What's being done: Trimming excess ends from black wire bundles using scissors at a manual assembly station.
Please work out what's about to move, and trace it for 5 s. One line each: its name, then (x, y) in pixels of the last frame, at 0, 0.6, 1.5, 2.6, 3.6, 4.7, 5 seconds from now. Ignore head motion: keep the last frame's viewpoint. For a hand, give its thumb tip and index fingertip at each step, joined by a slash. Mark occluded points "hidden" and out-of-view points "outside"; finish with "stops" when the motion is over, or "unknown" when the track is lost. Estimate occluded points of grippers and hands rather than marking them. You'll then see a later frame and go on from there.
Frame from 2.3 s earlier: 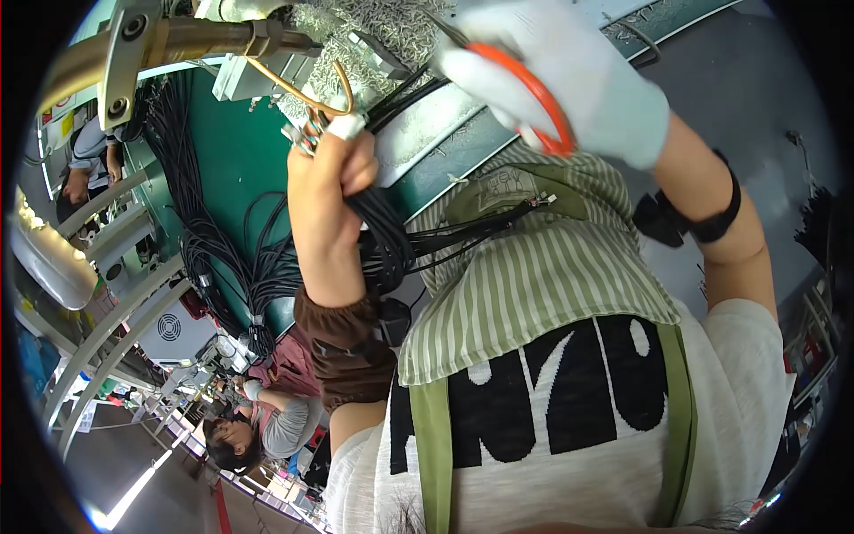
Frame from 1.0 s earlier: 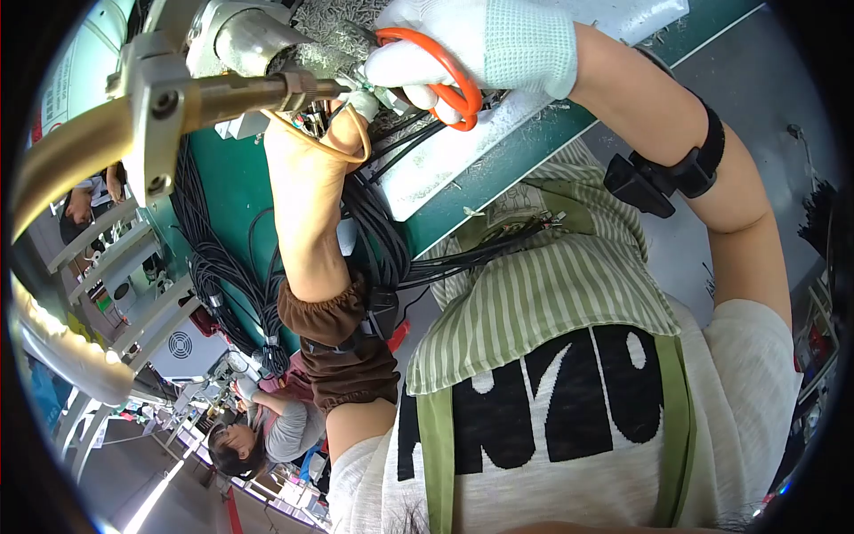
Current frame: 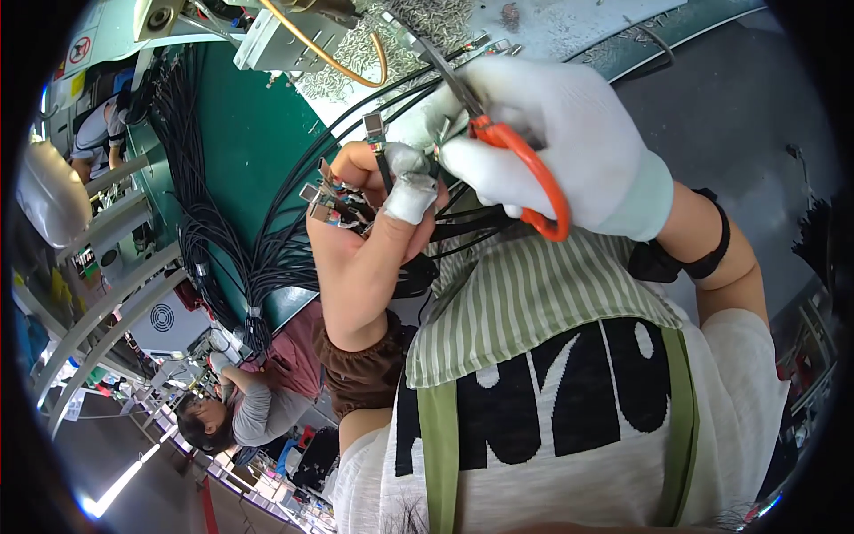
orange-handled scissors: (499, 136) (566, 194) (515, 193) (501, 185) (452, 19) (569, 49) (503, 110)
bundle of black cables with connectors: (420, 260) (434, 263) (440, 229) (441, 237) (375, 189) (387, 238) (434, 241)
left hand: (402, 184)/(402, 150) (447, 215)/(465, 196) (429, 153)/(402, 128) (439, 160)/(419, 138) (373, 50)/(357, 63) (331, 138)/(341, 142) (456, 180)/(443, 160)
right hand: (460, 154)/(475, 140) (511, 199)/(502, 207) (509, 168)/(518, 152) (490, 168)/(501, 155) (387, 26)/(418, 44) (500, 43)/(511, 35) (468, 129)/(463, 98)

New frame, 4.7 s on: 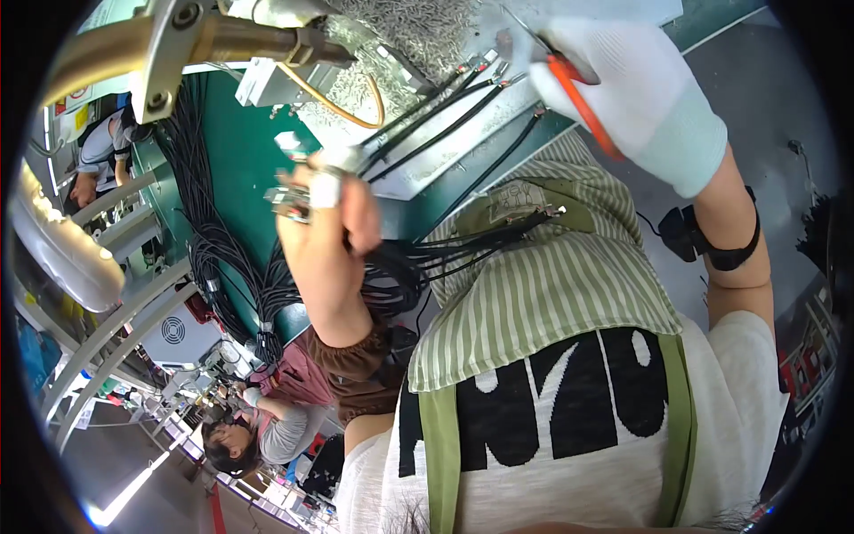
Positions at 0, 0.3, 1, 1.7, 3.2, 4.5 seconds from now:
orange-handled scissors: (566, 77) (500, 145) (561, 226) (500, 215) (446, 48) (552, 136)
bundle of black cables with connectors: (392, 267) (436, 272) (427, 309) (447, 264) (384, 218) (408, 290)
left hand: (335, 171)/(344, 174) (456, 214)/(443, 193) (460, 247)/(479, 235) (444, 183)/(422, 159) (353, 75)/(356, 90) (323, 192)/(382, 163)
right hand: (497, 75)/(507, 64) (466, 166)/(461, 134) (502, 234)/(491, 214) (510, 180)/(500, 149) (382, 51)/(421, 70) (526, 121)/(544, 99)

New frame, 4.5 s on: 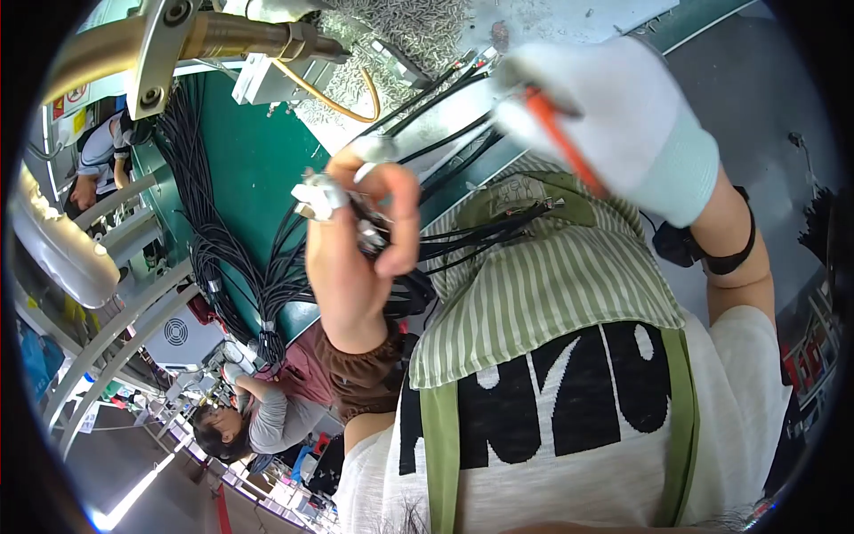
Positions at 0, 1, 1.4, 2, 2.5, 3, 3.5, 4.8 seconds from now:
orange-handled scissors: (547, 117) (508, 258) (551, 228) (531, 262) (501, 251) (510, 255) (527, 250) (519, 224)
bundle of black cables with connectors: (407, 274) (417, 295) (462, 283) (410, 260) (383, 257) (396, 269) (398, 272) (429, 268)
left hand: (322, 177)/(380, 148) (439, 223)/(430, 206) (452, 252)/(450, 242) (454, 265)/(442, 225) (431, 231)/(398, 205) (442, 234)/(406, 216) (448, 237)/(414, 222) (426, 189)/(416, 181)
right hand: (521, 103)/(539, 83) (456, 248)/(451, 206) (493, 216)/(505, 244) (482, 271)/(482, 240) (502, 215)/(488, 197) (488, 248)/(498, 234) (505, 263)/(523, 247) (492, 221)/(504, 208)

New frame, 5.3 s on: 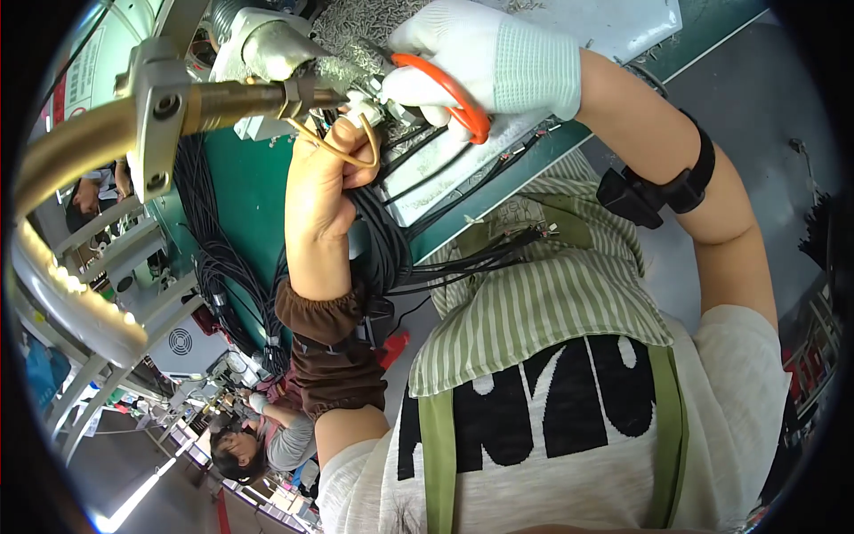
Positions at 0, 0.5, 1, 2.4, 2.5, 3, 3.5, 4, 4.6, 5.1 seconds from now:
orange-handled scissors: (438, 80) (447, 76) (446, 82) (507, 172) (517, 173) (479, 226) (510, 203) (510, 202) (492, 225) (481, 221)
bundle of black cables with connectors: (382, 238) (377, 246) (378, 244) (395, 268) (396, 274) (420, 289) (432, 276) (435, 274) (393, 250) (420, 279)
left hand: (348, 110)/(353, 127) (373, 121)/(362, 130) (363, 118)/(348, 111) (442, 227)/(391, 204) (442, 226)/(395, 206) (414, 246)/(398, 209) (420, 206)/(390, 187) (415, 195)/(382, 181) (422, 197)/(393, 187) (422, 199)/(399, 182)
right hand: (403, 82)/(440, 81) (401, 98)/(438, 120) (401, 101)/(436, 118) (465, 195)/(507, 229) (469, 202)/(508, 231) (471, 197)/(459, 170) (507, 193)/(499, 165) (501, 184)/(496, 155) (469, 230)/(482, 213) (471, 202)/(478, 191)

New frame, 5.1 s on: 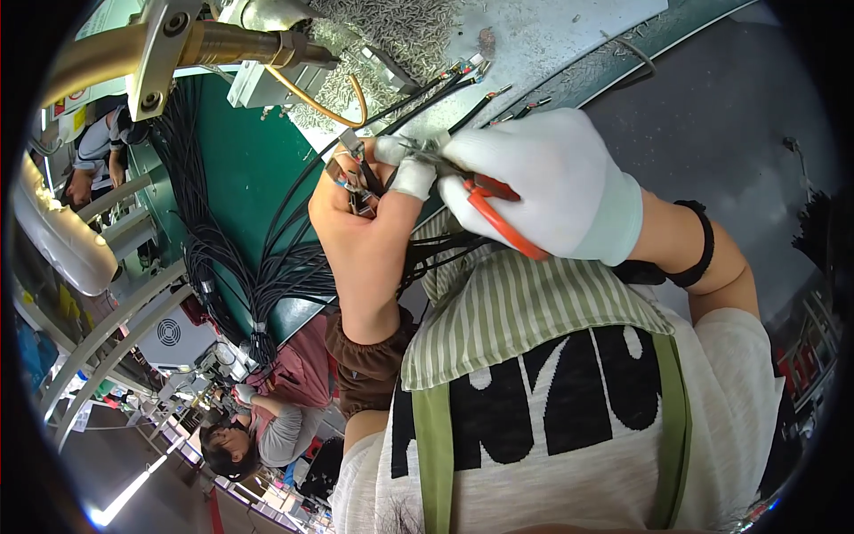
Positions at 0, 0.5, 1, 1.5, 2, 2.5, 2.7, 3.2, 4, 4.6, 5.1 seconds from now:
orange-handled scissors: (478, 194) (490, 92) (454, 37) (453, 50) (447, 46) (515, 144) (474, 140) (513, 142) (484, 190) (504, 210) (487, 186)
bundle of black cables with connectors: (414, 254) (379, 237) (373, 210) (377, 217) (373, 216) (404, 268) (411, 265) (439, 256) (423, 252) (438, 245) (433, 243)
left hand: (417, 171)/(394, 153) (344, 122)/(344, 127) (371, 71)/(357, 82) (387, 91)/(371, 94) (369, 84)/(358, 95) (400, 208)/(419, 200) (417, 202)/(424, 185) (453, 200)/(450, 169) (413, 187)/(401, 164) (403, 152)/(378, 138) (424, 157)/(407, 143)
right hand: (468, 173)/(475, 162) (464, 112)/(490, 112) (387, 44)/(432, 68) (400, 60)/(439, 83) (394, 58)/(440, 82) (482, 139)/(485, 102) (443, 167)/(456, 140) (482, 149)/(497, 133) (477, 187)/(487, 164) (484, 194)/(482, 171) (480, 157)/(486, 145)

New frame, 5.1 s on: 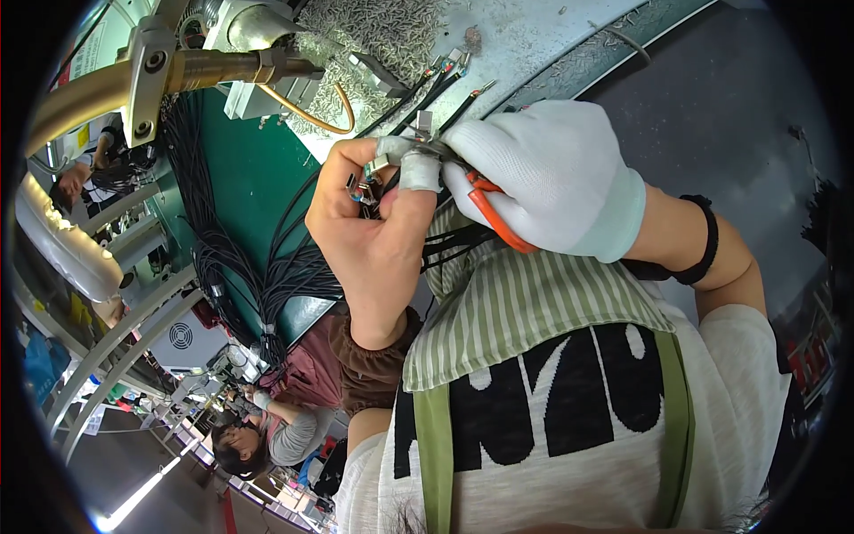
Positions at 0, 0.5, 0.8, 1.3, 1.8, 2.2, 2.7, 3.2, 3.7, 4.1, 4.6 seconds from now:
orange-handled scissors: (480, 191) (434, 47) (437, 42) (438, 41) (472, 47) (472, 215) (519, 197) (478, 197) (484, 194) (488, 191) (427, 46)
bundle of black cables with connectors: (430, 248) (375, 227) (374, 221) (381, 229) (380, 227) (406, 241) (409, 260) (422, 246) (423, 243) (418, 247) (370, 226)
left hand: (418, 165)/(400, 152) (337, 96)/(349, 96) (352, 83)/(357, 88) (353, 97)/(352, 93) (322, 113)/(326, 110) (462, 232)/(450, 178) (439, 224)/(428, 195) (414, 175)/(393, 152) (420, 176)/(395, 152) (408, 163)/(392, 152) (350, 90)/(348, 105)
right hand: (473, 162)/(477, 150) (411, 50)/(463, 58) (363, 61)/(414, 71) (378, 60)/(431, 83) (393, 74)/(439, 83) (451, 199)/(444, 166) (465, 223)/(480, 208) (479, 158)/(490, 149) (461, 194)/(475, 185) (462, 187)/(473, 172) (372, 56)/(409, 68)

